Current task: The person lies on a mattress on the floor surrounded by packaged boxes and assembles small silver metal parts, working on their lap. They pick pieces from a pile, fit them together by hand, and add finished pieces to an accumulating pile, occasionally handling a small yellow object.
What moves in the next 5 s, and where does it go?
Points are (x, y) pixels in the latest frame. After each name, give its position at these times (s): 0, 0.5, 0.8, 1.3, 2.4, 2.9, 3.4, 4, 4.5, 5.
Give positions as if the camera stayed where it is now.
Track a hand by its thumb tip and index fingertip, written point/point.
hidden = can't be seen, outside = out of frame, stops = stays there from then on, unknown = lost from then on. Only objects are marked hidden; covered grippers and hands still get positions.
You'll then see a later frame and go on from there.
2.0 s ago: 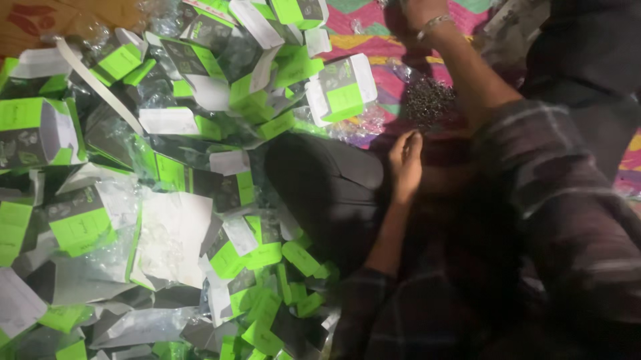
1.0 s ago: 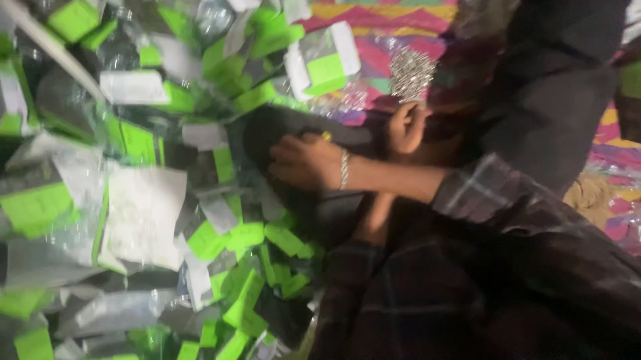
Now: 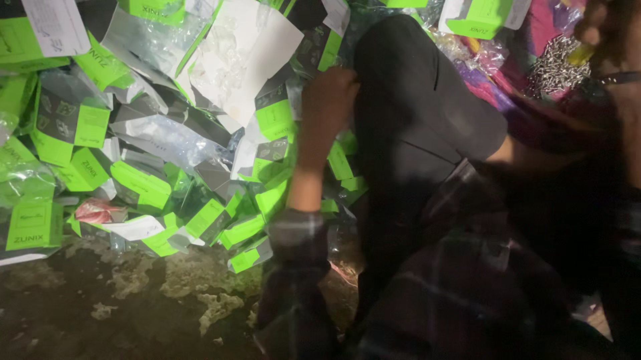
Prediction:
small yellow-handled screwdriver: (583, 52) (573, 72) (568, 74) (569, 79) outside (614, 139) (602, 146) (588, 150) (592, 146) (576, 146)
left hand: (355, 86)/(353, 78) (336, 96)/(339, 87) (331, 92)/(340, 82) (338, 75)/(333, 58) (350, 71)/(351, 59) (357, 49)/(338, 38) (355, 84)/(358, 81) (340, 88)/(336, 84) (333, 81)/(334, 76) (348, 81)/(349, 81)
right hand: outside/(598, 3) (615, 5)/(591, 23) (609, 6)/(586, 23) (601, 13)/(582, 24) (619, 71)/(600, 89) (622, 101)/(611, 118) (604, 112)/(600, 131) (590, 114)/(586, 130) (591, 110)/(591, 128) (560, 115)/(555, 127)

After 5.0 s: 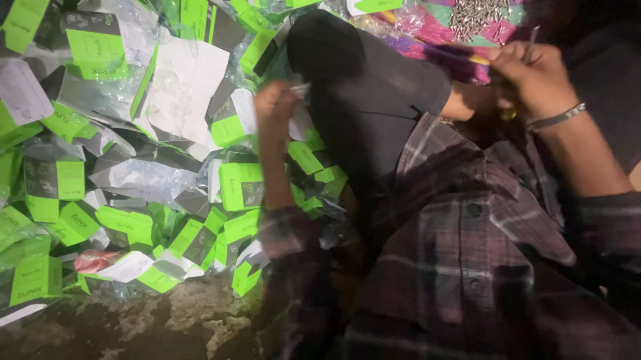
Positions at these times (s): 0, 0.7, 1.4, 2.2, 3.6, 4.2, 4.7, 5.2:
small yellow-handled screwdriver: (520, 78) (345, 98) (347, 107) (357, 111) hidden hidden hidden (496, 32)
small clear plastic packet of screws: (298, 91) (303, 105) (294, 112) (338, 106) (458, 34) (456, 55) (462, 53) (465, 43)
left hand: (295, 92)/(297, 92) (306, 108)/(304, 106) (302, 114)/(297, 114) (323, 109)/(320, 98) (331, 69)/(338, 67) (451, 58)/(449, 60) (455, 57)/(461, 51) (473, 50)/(474, 41)
right hand: (492, 56)/(493, 68) (318, 96)/(322, 106) (311, 93)/(326, 112) (331, 98)/(331, 108) (443, 46)/(454, 50) (450, 66)/(449, 46) (461, 61)/(463, 47) (460, 42)/(468, 31)

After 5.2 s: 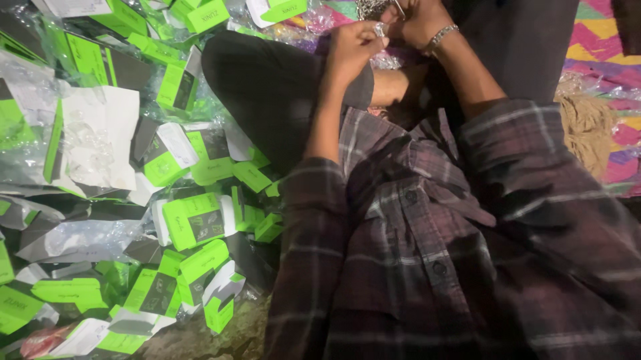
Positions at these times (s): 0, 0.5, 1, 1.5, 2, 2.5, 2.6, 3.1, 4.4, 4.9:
small yellow-handled screwdriver: (403, 14) (405, 18) (407, 18) (382, 34) (382, 27) (383, 20) (382, 16) hidden (392, 4) (390, 3)
small clear plastic packet of screws: (380, 30) (371, 25) (364, 18) (363, 22) (377, 21) (357, 16) (357, 14) (371, 10) (367, 10) (367, 3)
left hand: (389, 35)/(387, 26) (383, 25)/(384, 23) (370, 8)/(374, 7) (363, 1)/(369, 5) (365, 16)/(371, 9) (363, 3)/outside (362, 1)/outside outside/(373, 21) (365, 2)/outside outside
right hand: (373, 30)/(377, 17) (369, 15)/(375, 3) (380, 2)/outside (372, 27)/(365, 27) (371, 18)/(369, 12) (357, 8)/(348, 9) (354, 9)/(346, 7) outside/(360, 4) (365, 2)/outside outside

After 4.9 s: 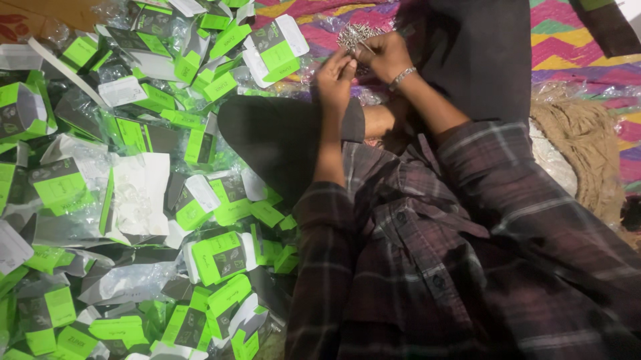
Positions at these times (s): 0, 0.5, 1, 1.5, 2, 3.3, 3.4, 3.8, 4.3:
small yellow-handled screwdriver: (372, 52) (378, 46) (357, 62) (366, 60) (375, 59) (373, 56) (371, 56) (375, 48) (365, 69)
small clear plastic packet of screws: (353, 55) (352, 62) (332, 73) (350, 63) (355, 65) (355, 62) (356, 62) (345, 58) (348, 63)
left hand: (357, 50)/(351, 37) (361, 49)/(359, 45) (342, 52)/(342, 47) (353, 51)/(347, 39) (358, 52)/(359, 47) (366, 53)/(369, 54) (367, 57)/(369, 56) (348, 46)/(357, 48) (351, 46)/(357, 43)
right hand: (344, 45)/(347, 45) (351, 27)/(350, 35) (334, 85)/(341, 70) (354, 75)/(353, 68) (342, 58)/(343, 61) (352, 51)/(357, 48) (352, 52)/(356, 48) (353, 42)/(353, 26) (356, 67)/(346, 56)

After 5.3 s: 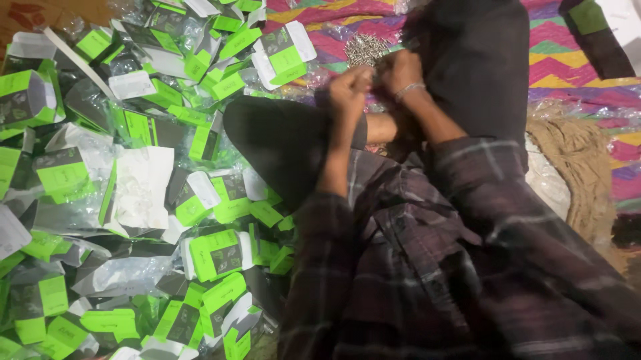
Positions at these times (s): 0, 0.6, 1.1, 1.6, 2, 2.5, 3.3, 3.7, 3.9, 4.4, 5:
small yellow-handled screwdriver: hidden hidden (403, 47) (387, 61) (382, 68) (377, 76) (385, 63) (390, 54) hidden hidden hidden
small clear plastic packet of screws: (370, 73) (360, 70) (358, 72) (358, 71) (357, 71) (354, 74) (367, 71) (365, 72) (354, 65) (351, 77) (359, 78)
left hand: (370, 67)/(372, 60) (373, 72)/(361, 43) (362, 55)/(339, 39) (356, 61)/(346, 39) (350, 53)/(358, 48) (349, 61)/(349, 50) (371, 62)/(376, 58) (367, 58)/(371, 54) (363, 63)/(367, 61) (364, 67)/(364, 78) (355, 57)/(362, 60)
right hand: (371, 55)/(368, 54) (356, 51)/(358, 62) (379, 18)/(376, 41) (357, 38)/(358, 54) (351, 53)/(354, 52) (360, 100)/(370, 86) (363, 64)/(363, 65) (377, 48)/(375, 48) (370, 50)/(362, 67) (367, 293)/(337, 290) (362, 92)/(356, 73)

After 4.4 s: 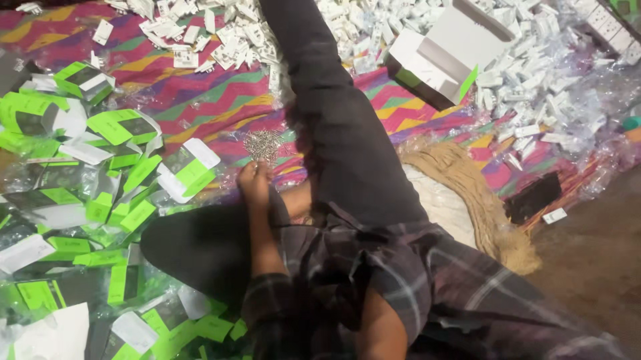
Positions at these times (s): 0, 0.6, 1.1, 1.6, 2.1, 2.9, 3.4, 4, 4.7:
small yellow-handled screwdriver: hidden hidden (279, 163) (280, 164) (275, 148) (286, 151) (288, 149) (279, 141) (274, 156)
small clear plastic packet of screws: (256, 166) (262, 166) (259, 161) (260, 165) (258, 160) (275, 158) (273, 155) (266, 156) (248, 158)
left hand: (264, 155)/(268, 163) (253, 150)/(260, 150) (256, 147)/(258, 144) (258, 154)/(258, 148) (258, 152)/(264, 151) (276, 156)/(282, 161) (278, 151)/(283, 157) (264, 147)/(275, 148) (248, 149)/(248, 143)
right hand: outside (268, 177)/(257, 163) (270, 167)/(264, 163) (268, 166)/(266, 165) (261, 150)/(258, 152) (263, 149)/(267, 159) (262, 144)/(264, 153) (254, 139)/(258, 149) (257, 152)/(252, 144)

